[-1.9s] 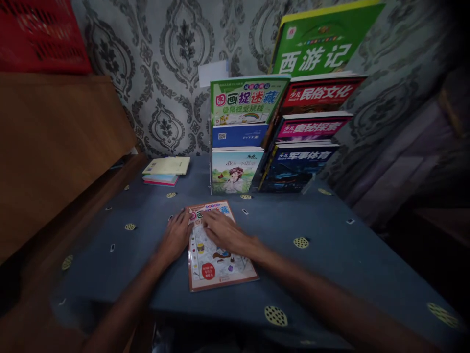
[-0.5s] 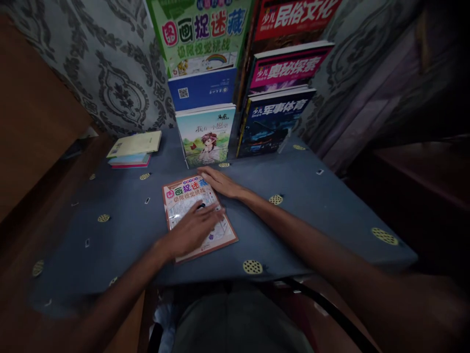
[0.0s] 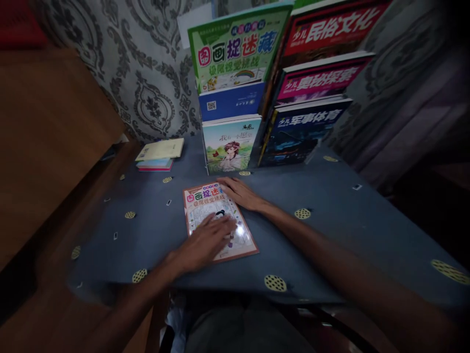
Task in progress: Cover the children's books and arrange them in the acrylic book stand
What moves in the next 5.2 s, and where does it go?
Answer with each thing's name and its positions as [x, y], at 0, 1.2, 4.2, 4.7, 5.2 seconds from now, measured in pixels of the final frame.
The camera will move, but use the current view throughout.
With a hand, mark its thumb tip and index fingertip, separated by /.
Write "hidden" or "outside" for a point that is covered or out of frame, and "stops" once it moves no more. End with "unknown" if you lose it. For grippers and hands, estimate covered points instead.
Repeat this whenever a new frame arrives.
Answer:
orange-bordered picture puzzle book: [217, 222] [217, 222] [203, 201] [204, 202] [191, 176]
left hand: [226, 237]/[238, 227] [190, 204]/[192, 195] unknown
right hand: [220, 186]/[214, 182] [237, 269]/[220, 267] [236, 206]/[232, 201] [243, 202]/[229, 196] [247, 174]/[237, 180]

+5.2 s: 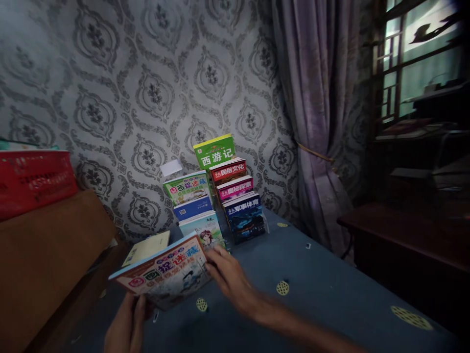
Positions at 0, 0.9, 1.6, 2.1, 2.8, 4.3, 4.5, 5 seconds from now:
orange-bordered picture puzzle book: [167, 275] [179, 175] [187, 180] [191, 186] [189, 187] stops
left hand: [147, 298]/[147, 295] [157, 188]/[160, 188] [171, 190]/[172, 194] [175, 194]/[176, 198] [174, 199]/[176, 204] [174, 194]/[176, 196] stops
right hand: [207, 263]/[202, 269] [210, 173]/[207, 174] [213, 177]/[208, 179] [214, 185]/[211, 186] [209, 192]/[207, 196] unknown

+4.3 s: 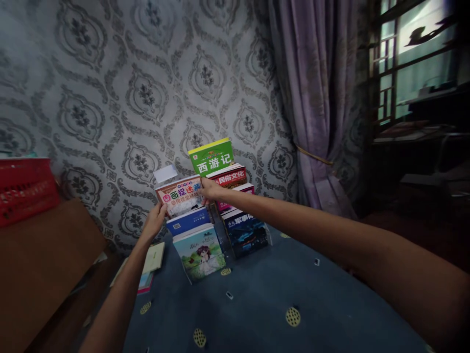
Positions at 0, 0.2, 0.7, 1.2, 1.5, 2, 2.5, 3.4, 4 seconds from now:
cream and green Three Kingdoms book: [149, 260] [149, 260] [149, 260] [149, 260] [149, 260] [149, 260] [149, 260] [137, 265] [145, 303]
left hand: [166, 204]/[169, 206] [165, 204]/[168, 202] [165, 206]/[168, 206] [164, 208]/[166, 208] [163, 214]/[165, 214] [162, 217]/[165, 216] [156, 276]/[156, 270] [152, 268]/[153, 263] [163, 320]/[165, 306]

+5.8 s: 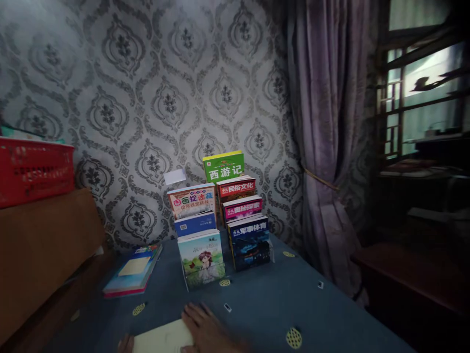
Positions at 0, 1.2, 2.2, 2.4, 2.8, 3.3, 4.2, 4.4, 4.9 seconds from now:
cream and green Three Kingdoms book: [162, 342] outside outside outside outside [160, 345] outside stops
right hand: [178, 352]/[178, 314] [185, 338]/[180, 314] [187, 340]/[180, 323] [187, 346]/[181, 326] [192, 324]/[184, 337] [190, 335]/[184, 331] [176, 348]/[171, 340] outside/[141, 352] [181, 318]/[175, 306]

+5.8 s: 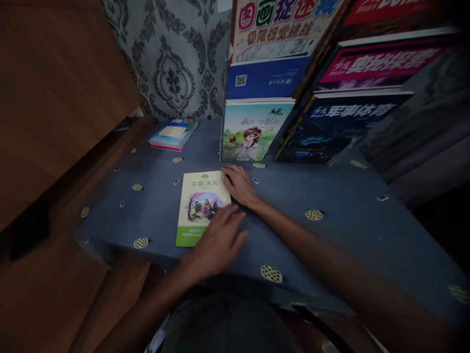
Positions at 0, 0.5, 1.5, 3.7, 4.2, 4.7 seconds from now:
cream and green Three Kingdoms book: [205, 208] [205, 205] [206, 209] [221, 183] [220, 100] hidden
left hand: [240, 225]/[244, 212] [190, 181]/[191, 173] [188, 194]/[184, 183] unknown
right hand: [223, 176]/[219, 171] [205, 232]/[198, 208] [213, 224]/[214, 198] [262, 180]/[248, 177] [300, 85]/[285, 87] unknown

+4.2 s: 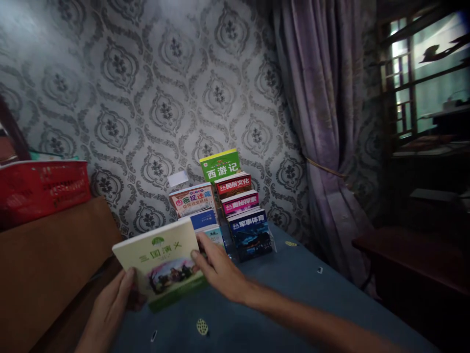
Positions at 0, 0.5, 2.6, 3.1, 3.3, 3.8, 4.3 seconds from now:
cream and green Three Kingdoms book: [165, 265] [145, 164] [189, 186] stops
left hand: [136, 270]/[138, 289] [122, 170]/[129, 180] [184, 194]/[182, 200] [186, 198]/[185, 200] [187, 196]/[186, 198] [184, 199]/[184, 196] [183, 196]/[186, 198]
right hand: [193, 252]/[191, 251] [179, 159]/[175, 155] unknown

